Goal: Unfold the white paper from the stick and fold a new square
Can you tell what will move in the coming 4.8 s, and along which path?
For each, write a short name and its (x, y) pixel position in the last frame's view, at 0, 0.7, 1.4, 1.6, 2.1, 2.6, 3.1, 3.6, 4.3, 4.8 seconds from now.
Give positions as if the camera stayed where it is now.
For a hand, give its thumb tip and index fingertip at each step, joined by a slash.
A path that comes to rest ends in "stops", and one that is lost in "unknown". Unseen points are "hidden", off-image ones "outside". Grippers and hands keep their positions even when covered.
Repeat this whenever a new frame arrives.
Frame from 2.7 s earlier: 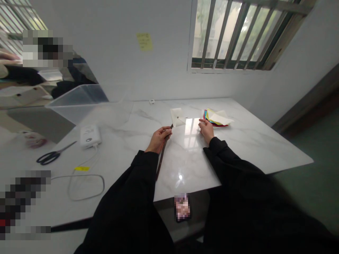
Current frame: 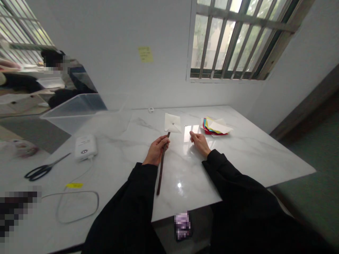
brown wooden stick: (162, 164) (166, 163) (169, 179) (174, 177) (171, 178) (172, 175) stops
white paper square: (173, 123) (170, 124) (164, 135) (162, 135) (164, 135) (173, 133) (173, 133) (169, 135) (171, 137) (172, 138)
small metal pin: (173, 123) (171, 125) (164, 135) (162, 135) (165, 136) (174, 133) (174, 133) hidden hidden hidden
left hand: (170, 138)/(168, 137) (167, 134)/(166, 134) (163, 134)/(161, 136) (163, 134)/(163, 136) (164, 135)/(164, 135) (172, 137)/(169, 135) (168, 135)/(168, 132) (171, 137)/(169, 136) (174, 139)/(172, 136) (176, 140)/(174, 137)
right hand: (189, 131)/(191, 142) (158, 152)/(165, 162) (157, 158)/(162, 165) (167, 138)/(166, 146) (169, 140)/(170, 142) (177, 137)/(180, 139) (178, 137)/(181, 139) (177, 136)/(181, 132) (172, 140)/(173, 138) (175, 138)/(175, 139)

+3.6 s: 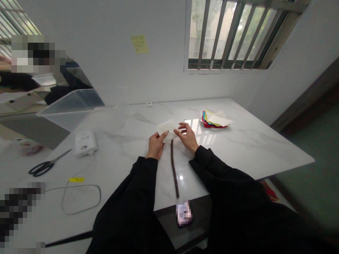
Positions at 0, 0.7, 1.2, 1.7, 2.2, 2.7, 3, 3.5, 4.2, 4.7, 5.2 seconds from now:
white paper square: (167, 130) (169, 132) (171, 133) (170, 133) (171, 134) (168, 133) (155, 128) (160, 129) (172, 133) (169, 132) (168, 130)
left hand: (169, 132)/(167, 130) (172, 133)/(170, 131) (174, 134)/(172, 132) (173, 133)/(172, 133) (173, 135)/(171, 134) (169, 134)/(167, 132) (154, 130)/(153, 131) (159, 131)/(157, 130) (167, 133)/(168, 134) (161, 135)/(159, 132) (162, 137)/(158, 131)
right hand: (175, 130)/(179, 126) (171, 135)/(171, 133) (173, 132)/(173, 134) (170, 136)/(169, 135) (173, 136)/(172, 136) (173, 134)/(173, 132) (182, 134)/(179, 133) (179, 131)/(176, 131) (177, 137)/(176, 130) (178, 134)/(181, 131) (180, 135)/(176, 127)

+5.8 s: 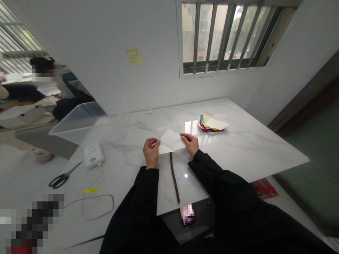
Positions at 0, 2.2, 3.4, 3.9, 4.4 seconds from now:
white paper square: (170, 140) hidden (132, 153) stops
right hand: (182, 137)/(180, 135) (180, 139)/(179, 137) (182, 139)/(180, 138) (211, 128)/(210, 124) (212, 126)/(215, 128)

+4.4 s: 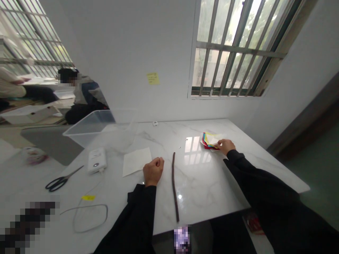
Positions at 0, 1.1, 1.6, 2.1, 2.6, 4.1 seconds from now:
white paper square: (213, 140) (177, 157) (177, 154) (186, 154) (183, 161) (182, 160)
left hand: (161, 159)/(158, 168) (173, 156)/(167, 148) (170, 157)/(163, 148) (171, 154)/(172, 152) (170, 153)/(173, 153) (179, 159)/(176, 154)
right hand: (215, 144)/(218, 146) (177, 164)/(174, 164) (185, 157)/(188, 148) (190, 154)/(195, 151) (189, 155)/(190, 154) (186, 158)/(186, 162)

